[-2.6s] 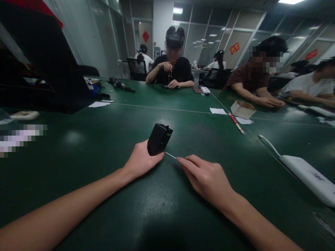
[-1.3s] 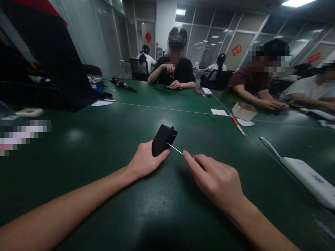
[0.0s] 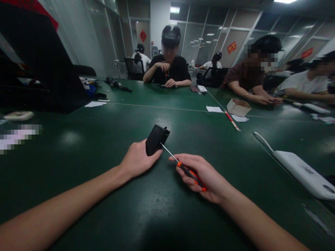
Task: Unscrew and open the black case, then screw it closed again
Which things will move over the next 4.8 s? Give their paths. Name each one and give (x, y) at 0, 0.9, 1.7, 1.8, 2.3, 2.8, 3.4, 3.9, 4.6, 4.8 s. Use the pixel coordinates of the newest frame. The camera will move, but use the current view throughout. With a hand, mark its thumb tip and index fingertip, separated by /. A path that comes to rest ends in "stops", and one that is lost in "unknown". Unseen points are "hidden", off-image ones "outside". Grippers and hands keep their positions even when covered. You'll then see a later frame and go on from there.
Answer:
black plastic case with green circuit board: (156, 140) (159, 141) (166, 153) (166, 154) (165, 154) (168, 161) (162, 170) (165, 170) (169, 178) (168, 172)
flat black case lid: (162, 142) (165, 143) (173, 158) (173, 158) (170, 160) (170, 165) (164, 173) (165, 172) (170, 175) (168, 167)
orange and black screwdriver: (183, 168) (186, 160) (187, 163) (187, 164) (188, 163) (189, 164) (186, 169) (189, 164) (188, 160) (190, 148)
left hand: (161, 149)/(156, 149) (164, 152)/(156, 153) (170, 162)/(172, 151) (169, 161)/(171, 151) (168, 159)/(169, 155) (167, 158)/(173, 148) (167, 156)/(174, 151) (167, 155)/(173, 150) (168, 176)/(172, 161) (167, 171)/(167, 160)
right hand: (178, 156)/(168, 156) (183, 159)/(177, 154) (169, 163)/(184, 166) (169, 163)/(184, 166) (171, 159)/(183, 166) (171, 160)/(187, 167) (167, 167)/(185, 173) (171, 160)/(186, 169) (175, 157)/(183, 163) (187, 153)/(184, 144)

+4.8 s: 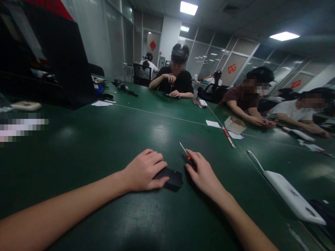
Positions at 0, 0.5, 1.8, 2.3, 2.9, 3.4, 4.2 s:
black plastic case with green circuit board: (167, 180) (164, 173) stops
flat black case lid: (168, 175) (165, 169) stops
orange and black screwdriver: (189, 159) (206, 156) (195, 168) (195, 165) (190, 168) (191, 167) (185, 165)
left hand: (167, 179)/(167, 168) (168, 175)/(169, 165) (167, 174)/(167, 165) (167, 171)/(168, 163) (167, 173)/(167, 164) stops
right hand: (186, 163)/(183, 154) (211, 145)/(213, 144) (198, 147)/(194, 160) (196, 151)/(196, 164) (188, 164)/(193, 169) (189, 162)/(195, 170) (183, 168)/(186, 166)

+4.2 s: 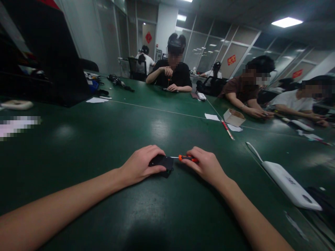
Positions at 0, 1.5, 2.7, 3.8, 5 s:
flat black case lid: (161, 162) (161, 164) (161, 164) (155, 140) (158, 144)
orange and black screwdriver: (184, 158) (187, 156) (167, 152) stops
left hand: (166, 168)/(165, 158) (166, 171)/(166, 157) (155, 172)/(161, 157) (155, 144)/(158, 142) (160, 162)/(163, 147)
right hand: (182, 161)/(185, 159) (188, 159)/(189, 158) (170, 172)/(169, 162) (167, 177)/(168, 158) (167, 175)/(165, 161)

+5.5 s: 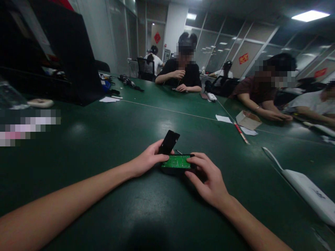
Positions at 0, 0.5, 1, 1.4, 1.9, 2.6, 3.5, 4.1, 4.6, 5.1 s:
black plastic case with green circuit board: (177, 164) (174, 169) (175, 168) (180, 170) (195, 163) (193, 164) (195, 163) (193, 163) (187, 167) (183, 164)
flat black case lid: (169, 143) (170, 145) (170, 145) (171, 147) (172, 150) (179, 153) (183, 157) (182, 160) (183, 161) (185, 162)
left hand: (172, 157)/(174, 147) (172, 164)/(175, 150) (170, 164)/(177, 148) (174, 165)/(178, 148) (170, 146)/(180, 149) (180, 160)/(185, 152) (182, 167)/(185, 154) (183, 169)/(186, 156) (182, 174)/(187, 157) (182, 173)/(185, 155)
right hand: (189, 172)/(187, 161) (187, 179)/(183, 169) (184, 176)/(194, 150) (178, 180)/(185, 153) (192, 170)/(191, 158) (187, 170)/(189, 157) (184, 170)/(187, 159) (183, 172)/(186, 160) (182, 176)/(183, 161) (183, 166)/(187, 151)

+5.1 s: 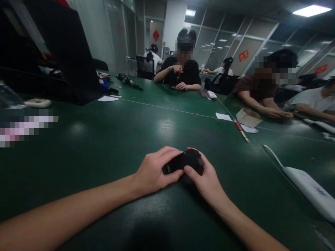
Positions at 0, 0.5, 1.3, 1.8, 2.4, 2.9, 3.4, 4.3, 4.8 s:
black plastic case with green circuit board: (183, 163) (187, 160) (180, 162) (174, 165) (177, 155) (177, 158) (165, 138) (159, 131) (160, 136)
flat black case lid: (185, 161) (187, 162) (179, 162) (174, 164) (180, 155) (179, 161) (166, 139) (159, 129) (160, 135)
orange and black screwdriver: (179, 151) (179, 151) (179, 151) (179, 151) (179, 151) (179, 151) (196, 162) (201, 152) (198, 151)
left hand: (182, 172)/(185, 154) (177, 157)/(183, 150) (167, 146)/(175, 149) (175, 154)/(174, 142) (188, 181)/(190, 168) (187, 187)/(186, 153) (174, 159)/(171, 146) (169, 142)/(167, 134) (169, 148)/(168, 138)
right hand: (183, 165)/(187, 150) (196, 155)/(192, 146) (188, 159)/(184, 155) (181, 170)/(180, 169) (180, 171)/(174, 172) (177, 176)/(171, 174) (192, 163)/(192, 159) (201, 157)/(200, 152) (202, 156)/(202, 152)

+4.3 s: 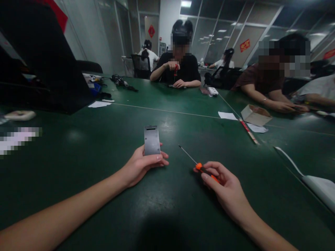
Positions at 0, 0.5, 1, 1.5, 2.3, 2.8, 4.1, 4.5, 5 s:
black plastic case with green circuit board: (152, 142) (153, 149) (151, 148) (154, 150) (157, 154) (161, 162) (155, 159) (160, 160) (162, 163)
flat black case lid: (152, 141) (153, 148) (151, 148) (154, 149) (159, 155) (165, 163) (158, 160) (164, 161) (167, 163)
orange and black screwdriver: (202, 169) (198, 166) (206, 179) (209, 185) (217, 197) hidden (212, 209) (221, 228) outside
left hand: (163, 157)/(162, 145) (163, 165)/(163, 150) (163, 163)/(162, 150) (166, 166)/(162, 152) (170, 172)/(165, 160) (172, 183)/(167, 171) (166, 179)/(162, 167) (170, 182)/(166, 169) (174, 186)/(169, 172)
right hand: (202, 173)/(201, 165) (204, 171)/(204, 163) (212, 167)/(210, 155) (211, 168)/(208, 156) (224, 195)/(248, 188) unknown

